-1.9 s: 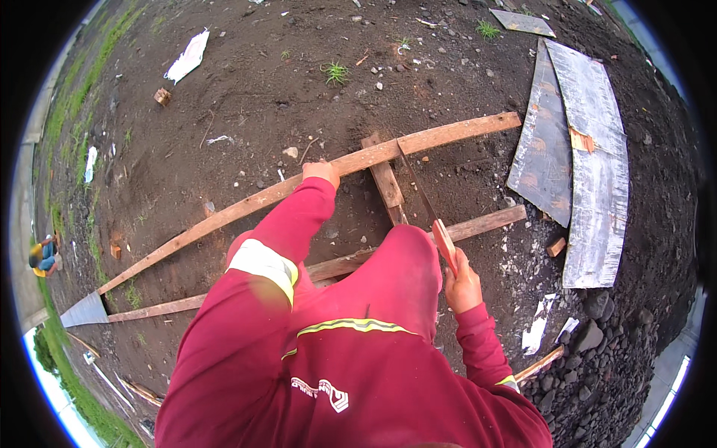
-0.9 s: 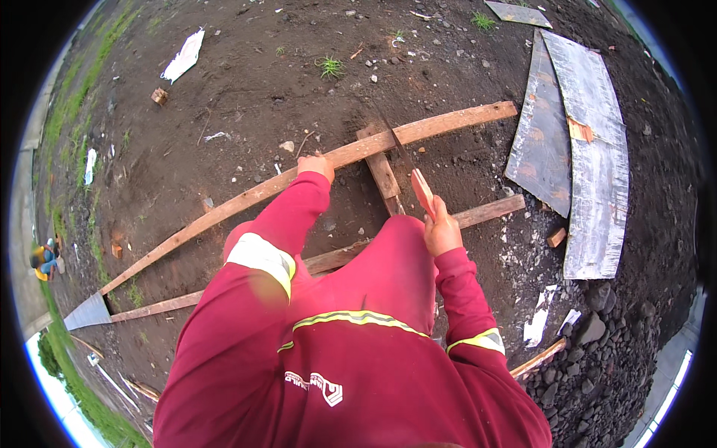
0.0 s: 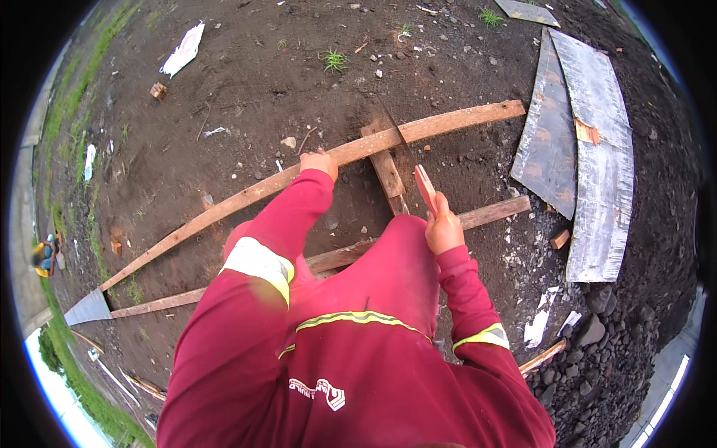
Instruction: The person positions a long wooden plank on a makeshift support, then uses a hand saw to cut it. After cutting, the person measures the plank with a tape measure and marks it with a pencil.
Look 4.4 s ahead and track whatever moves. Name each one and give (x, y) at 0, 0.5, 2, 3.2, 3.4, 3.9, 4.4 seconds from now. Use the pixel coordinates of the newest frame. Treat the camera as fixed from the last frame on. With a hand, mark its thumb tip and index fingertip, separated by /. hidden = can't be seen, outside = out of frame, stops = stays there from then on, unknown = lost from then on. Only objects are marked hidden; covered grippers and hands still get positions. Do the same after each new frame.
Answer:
hand saw with orange handle: (417, 167) (437, 207) (431, 200) (407, 147) (421, 180) (410, 154) (408, 151)
right hand: (434, 217)/(440, 197) (448, 250)/(457, 229) (444, 247)/(452, 226) (424, 195)/(430, 178) (438, 229)/(445, 210) (426, 203)/(432, 185) (424, 201)/(430, 184)

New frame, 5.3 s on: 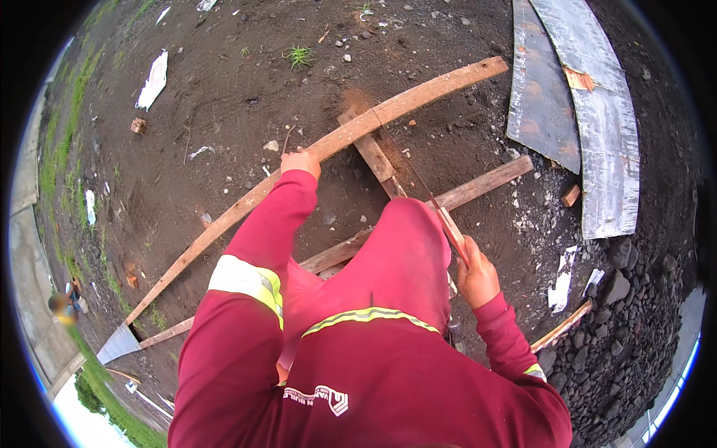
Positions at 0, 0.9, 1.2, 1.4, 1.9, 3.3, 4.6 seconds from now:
hand saw with orange handle: (437, 206) (383, 126) (437, 208) (394, 139) (430, 192) (394, 143) (482, 222)
long light wooden plank: (259, 193) (258, 193) (263, 193) (261, 193) (263, 193) (250, 196) (315, 141)
left hand: (306, 158)/(302, 159) (307, 161)/(303, 159) (307, 162)/(301, 154) (307, 161)/(299, 151) (307, 162)/(299, 152) (302, 162)/(295, 155) (302, 157)/(290, 149)
right hand: (455, 250)/(461, 224) (411, 173)/(412, 156) (457, 252)/(463, 226) (420, 187)/(423, 168) (452, 236)/(456, 213) (419, 188)/(419, 172) (474, 275)/(486, 261)

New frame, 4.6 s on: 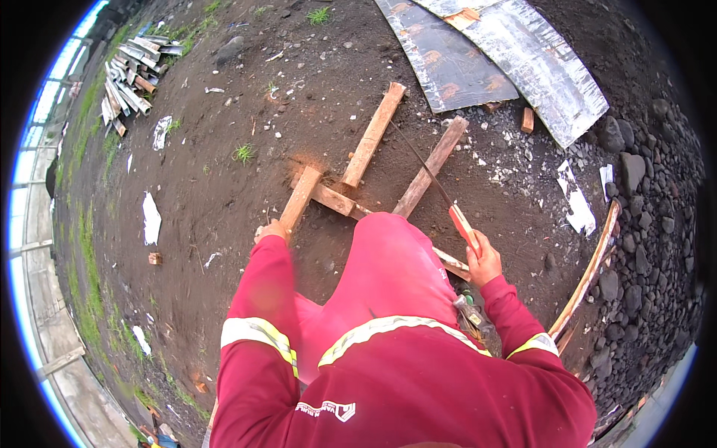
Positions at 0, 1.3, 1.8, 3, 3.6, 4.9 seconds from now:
hand saw with orange handle: (446, 198) (485, 199) (480, 212) (467, 218) stops
long light wooden plank: (292, 212) (237, 342) (247, 314) (243, 324) (243, 324) (279, 233)
left hand: (285, 229)/(275, 227) (285, 251)/(278, 249) (274, 260)/(261, 256) (315, 402)/(319, 403) (351, 400)/(338, 395) (292, 273)/(283, 260)
right hand: (470, 248)/(474, 229) (474, 224)/(477, 215) (468, 256)/(471, 251) (440, 225)/(436, 217) (390, 241)/(384, 229) (439, 234)/(439, 225)

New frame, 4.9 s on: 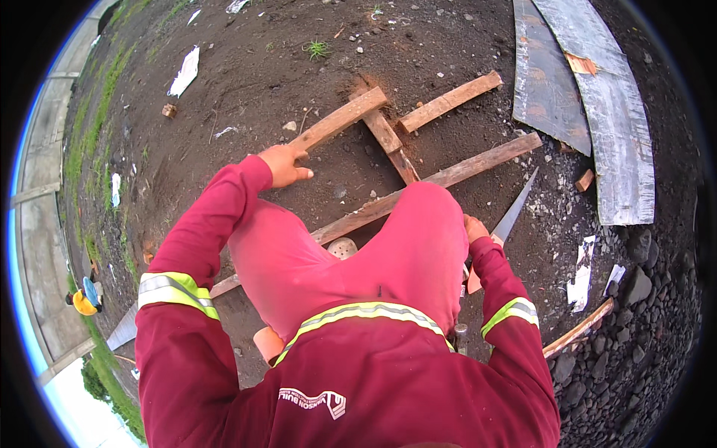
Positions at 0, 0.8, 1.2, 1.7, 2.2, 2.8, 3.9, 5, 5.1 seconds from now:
hand saw with orange handle: (506, 222) (506, 222) (506, 222) (506, 222) (506, 222) (511, 221) (535, 260) (526, 228) (526, 228)
long light wooden plank: (305, 141) (252, 191) stops
long dark weathered plank: (342, 226) (376, 208) (373, 203) (372, 206) (371, 209) (370, 208) (292, 246) (232, 287) (232, 287)
short wooden support beam: (406, 168) (411, 172) (420, 194) (435, 201) (438, 227) stops
left hand: (306, 176)/(302, 161) (370, 225)/(363, 205) (366, 222)/(361, 202) (366, 223)/(360, 205) (365, 224)/(360, 207) (366, 226)/(357, 199) (359, 214)/(343, 192) (278, 223)/(263, 201) (289, 222)/(272, 198)
right hand: (456, 224)/(460, 217) (440, 230)/(448, 227) (447, 262)/(457, 259) (457, 309)/(469, 297) (455, 289)/(463, 282) (477, 255)/(495, 257) (505, 244)/(524, 256) (528, 67)/(530, 63) (521, 62)/(523, 57)

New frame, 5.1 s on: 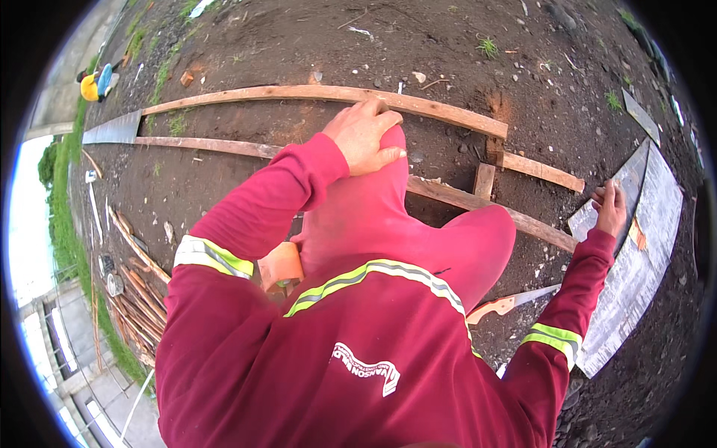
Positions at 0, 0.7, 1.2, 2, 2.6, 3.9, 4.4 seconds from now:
left hand: (398, 148)/(399, 119) (362, 282)/(358, 251) (183, 426)/(181, 411) (225, 406)/(222, 376) (235, 431)/(227, 395) unknown
right hand: (610, 199)/(613, 196) (579, 203)/(579, 183) (514, 352)/(513, 350) (548, 334)/(547, 326) (534, 337)/(534, 332) unknown

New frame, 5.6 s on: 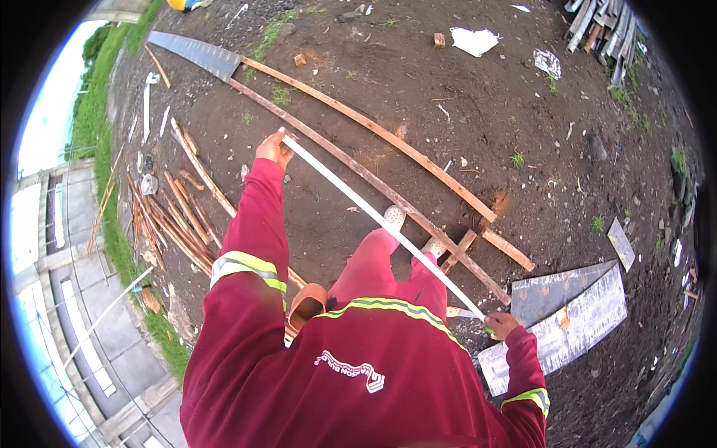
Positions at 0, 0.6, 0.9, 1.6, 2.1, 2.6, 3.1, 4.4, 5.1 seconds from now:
green tape measure: (492, 326) (440, 242) (470, 263) (474, 239) (475, 227) (455, 209) (443, 202) stops
left hand: (284, 130)/(287, 135) (418, 215)/(422, 220) (361, 159)/(365, 161) (369, 149)/(372, 150) (335, 121)/(338, 121) (328, 115)/(331, 115) (326, 114)/(329, 114) (321, 114)/(323, 113) (322, 115)/(322, 115)
right hand: (483, 318)/(483, 321) (436, 237)/(440, 241) (472, 262)/(477, 264) (477, 248)/(480, 249) (481, 244)/(483, 245) (460, 221)/(461, 223) (449, 214)/(452, 216) stops

